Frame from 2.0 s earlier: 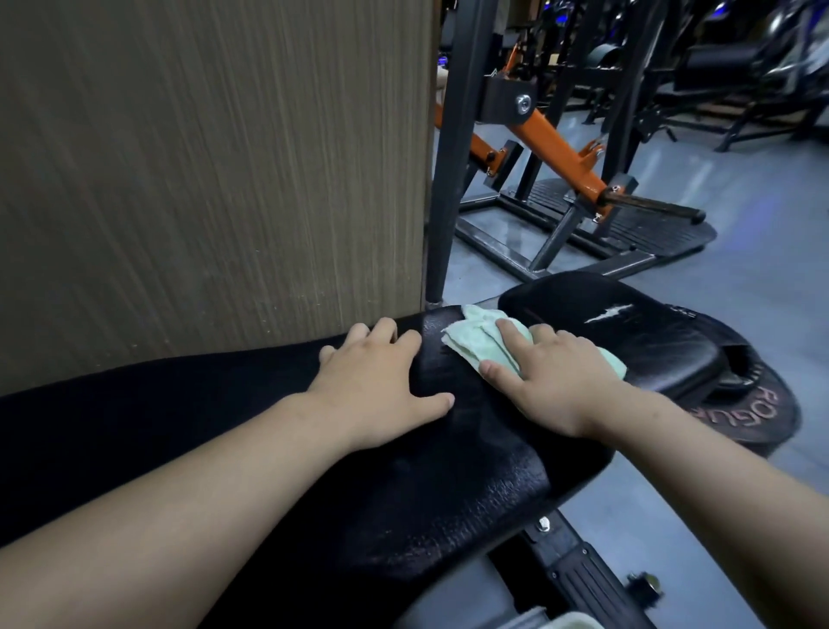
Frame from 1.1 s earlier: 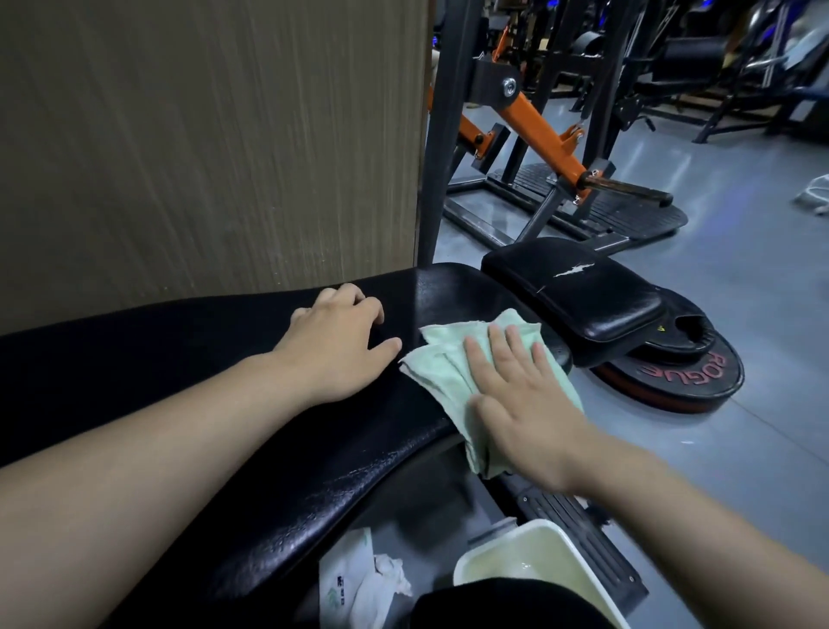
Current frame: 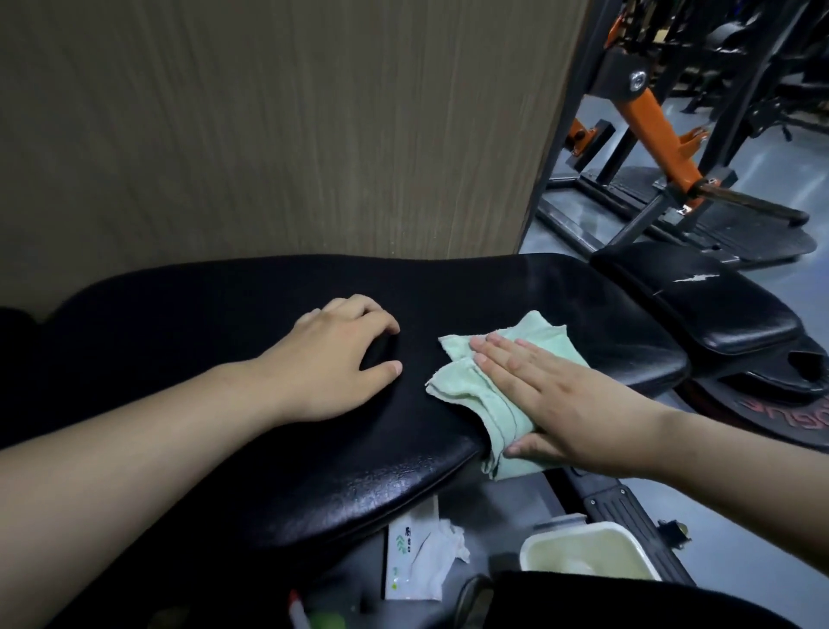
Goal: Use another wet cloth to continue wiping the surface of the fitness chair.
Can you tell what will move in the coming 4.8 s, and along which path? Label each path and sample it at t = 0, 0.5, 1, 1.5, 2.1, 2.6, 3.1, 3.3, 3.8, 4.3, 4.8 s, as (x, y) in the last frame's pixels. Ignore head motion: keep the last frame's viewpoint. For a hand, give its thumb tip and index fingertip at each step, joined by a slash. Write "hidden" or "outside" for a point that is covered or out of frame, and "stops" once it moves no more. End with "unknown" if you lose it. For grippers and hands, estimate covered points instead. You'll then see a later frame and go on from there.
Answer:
light green cloth: (503, 383) (378, 447) (258, 489) (113, 514) (36, 424) (56, 347) outside outside stops
left hand: (404, 360)/(402, 326) (271, 401)/(280, 363) (166, 425)/(191, 380) (50, 427)/(64, 382) outside outside outside outside outside outside outside
right hand: (493, 437)/(481, 350) (364, 517)/(356, 407) (206, 574)/(246, 442) (16, 608)/(118, 462) outside/(34, 360) outside/(48, 296) outside outside outside outside outside

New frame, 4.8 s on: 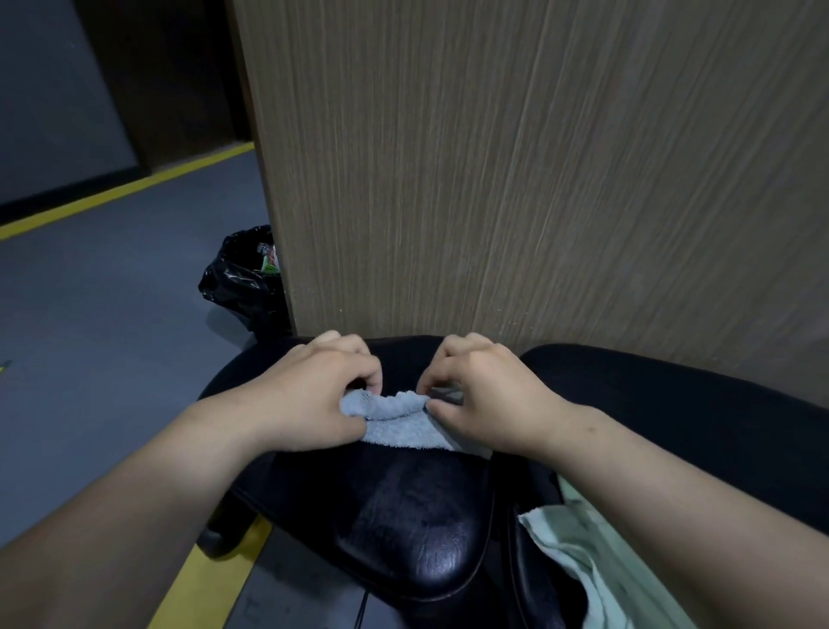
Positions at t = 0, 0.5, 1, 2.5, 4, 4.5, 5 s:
gray cloth with scalloped edges: (399, 420) (405, 420) (406, 419) (393, 433) (395, 435) (398, 407) (396, 381)
left hand: (364, 417)/(377, 401) (384, 408)/(372, 408) (357, 443)/(359, 442) (341, 384)/(326, 389) (296, 518)/(284, 532) (303, 390)/(298, 390) (334, 332)/(319, 322)
right hand: (425, 398)/(414, 389) (425, 403)/(422, 378) (433, 394)/(440, 385) (488, 494)/(476, 472) (493, 501)/(483, 495) (497, 391)/(496, 395) (479, 339)/(481, 335)

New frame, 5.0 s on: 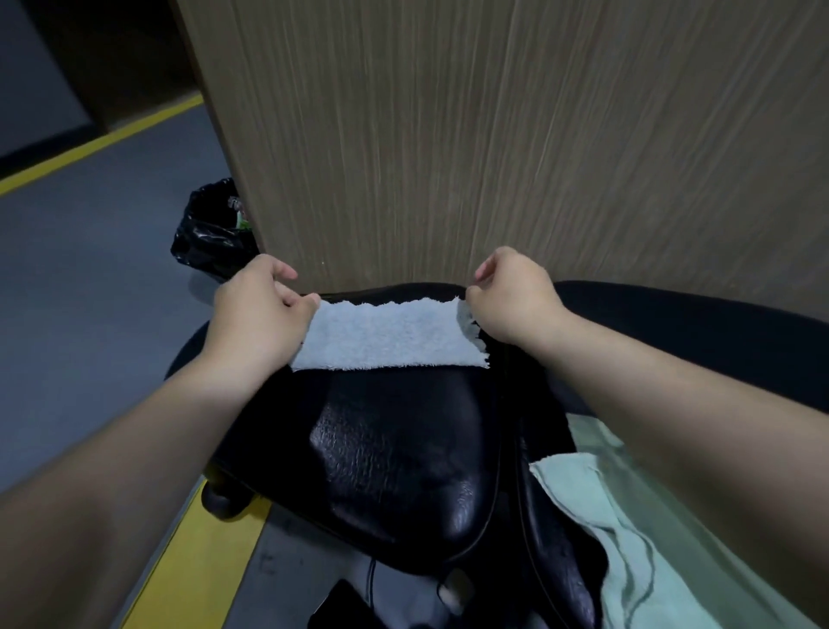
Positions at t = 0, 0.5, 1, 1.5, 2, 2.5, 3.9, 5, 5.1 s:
light green cloth: (667, 538) (667, 538) (667, 538) (667, 538) (629, 520) (436, 380) (423, 372) (429, 392) (430, 354)
gray cloth with scalloped edges: (389, 335) (391, 337) (533, 314) (625, 348) (644, 343) stops
left hand: (315, 286)/(296, 276) (327, 326)/(324, 300) (478, 278)/(494, 264) (575, 321)/(583, 275) (490, 361)/(483, 321) (357, 364)/(355, 329) (360, 414)/(362, 339) (336, 404)/(320, 323) (338, 405)/(319, 322)
right hand: (478, 283)/(480, 278) (459, 312)/(469, 299) (647, 274)/(621, 268) (743, 354)/(743, 293) outside/(624, 495) (399, 437)/(412, 335) (369, 386)/(401, 310) (370, 418)/(393, 324) (379, 376)/(396, 298)

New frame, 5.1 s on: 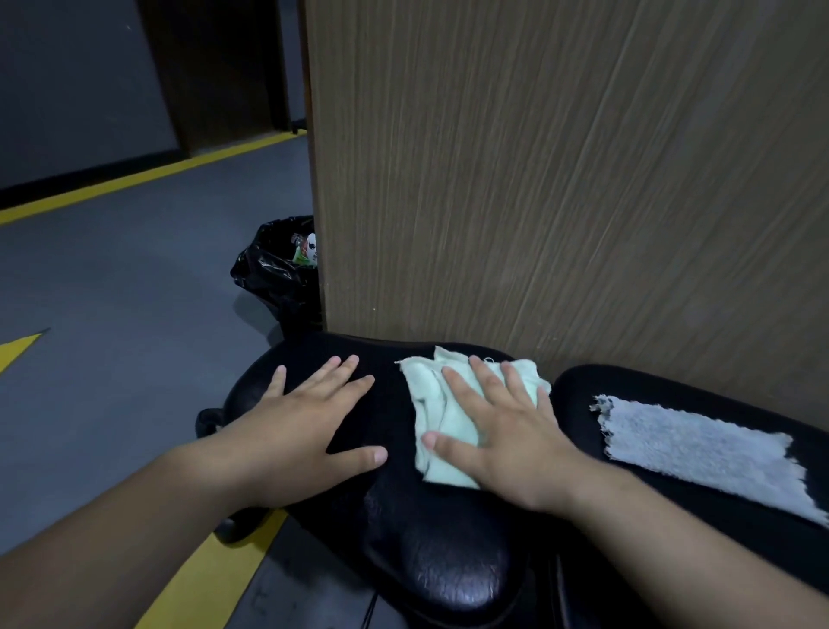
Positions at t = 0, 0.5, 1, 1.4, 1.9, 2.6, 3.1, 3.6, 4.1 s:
light green cloth: (473, 415) (437, 369) (372, 358) (298, 358) (285, 368) (429, 498) (372, 444) (422, 480) (435, 498)
left hand: (384, 450)/(374, 367) (385, 446)/(374, 364) (349, 418)/(314, 330) (289, 403)/(281, 340) (238, 454)/(235, 412) (286, 514)/(235, 367) (262, 454)/(224, 351) (271, 449)/(238, 347) (281, 457)/(242, 355)
right hand: (427, 429)/(447, 357) (415, 374)/(416, 330) (341, 359)/(357, 324) (254, 356)/(278, 334) (203, 408)/(244, 331) (349, 611)/(400, 477) (265, 482)/(336, 397) (323, 548)/(380, 435) (329, 556)/(401, 458)

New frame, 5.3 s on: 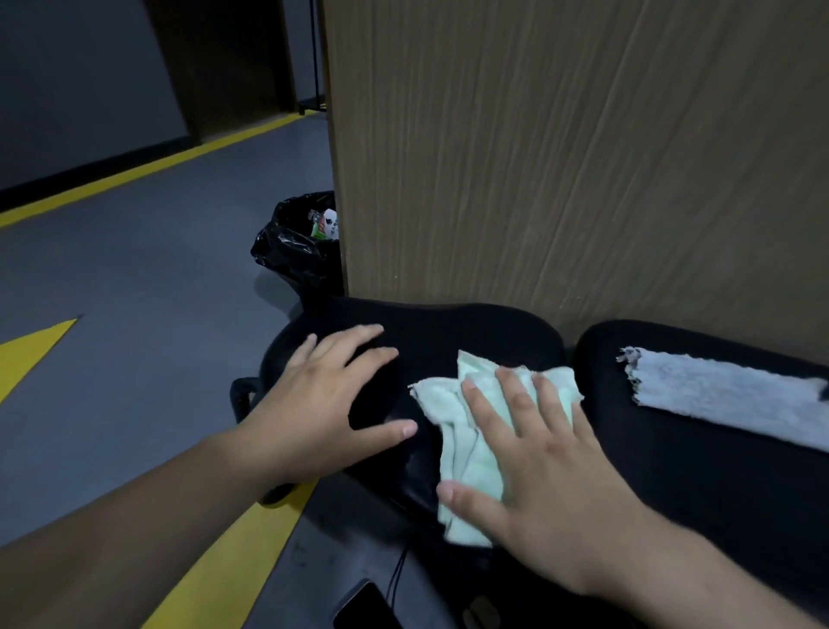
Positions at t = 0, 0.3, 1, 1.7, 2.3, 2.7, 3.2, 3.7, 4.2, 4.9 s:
light green cloth: (492, 441) (503, 396) (504, 400) (497, 383) (487, 360) (508, 393) (507, 397) (513, 399) (509, 387) (509, 387)
left hand: (412, 422)/(399, 343) (443, 431)/(419, 354) (438, 429)/(419, 351) (435, 365)/(418, 336) (468, 359)/(454, 333) (488, 376)/(485, 342) (483, 382)/(498, 346) (475, 354)/(508, 340) (584, 352)/(576, 312) (681, 355)/(660, 329)
right hand: (443, 480)/(473, 368) (459, 425)/(489, 337) (459, 430)/(487, 339) (440, 394)/(485, 326) (481, 336)/(482, 308) (516, 362)/(564, 356) (512, 377)/(522, 357) (532, 383)/(553, 326) (661, 373)/(666, 318) (780, 410)/(775, 347)

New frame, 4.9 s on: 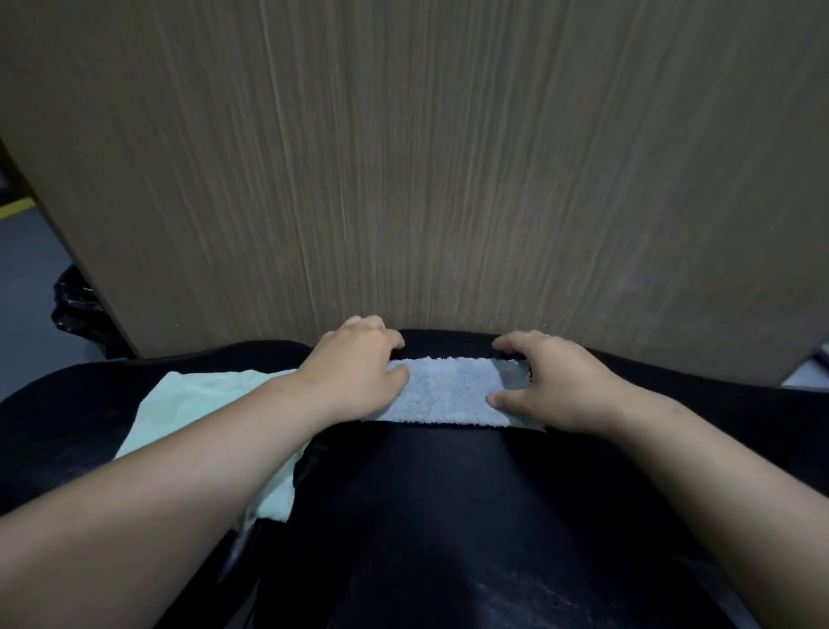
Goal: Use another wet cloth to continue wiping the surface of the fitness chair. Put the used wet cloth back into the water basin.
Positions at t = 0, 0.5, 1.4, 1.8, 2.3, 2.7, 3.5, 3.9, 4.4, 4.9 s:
gray cloth with scalloped edges: (447, 390) (462, 396) (474, 418) (479, 446) (666, 524) outside outside outside outside outside
left hand: (407, 362)/(403, 337) (408, 385)/(408, 359) (422, 378)/(398, 361) (412, 414)/(448, 395) (525, 446)/(577, 440) (756, 573)/(802, 531) outside outside outside outside
right hand: (486, 397)/(492, 337) (513, 384)/(508, 364) (561, 373)/(596, 370) (573, 413)/(551, 383) (746, 505)/(719, 428) outside outside outside outside outside

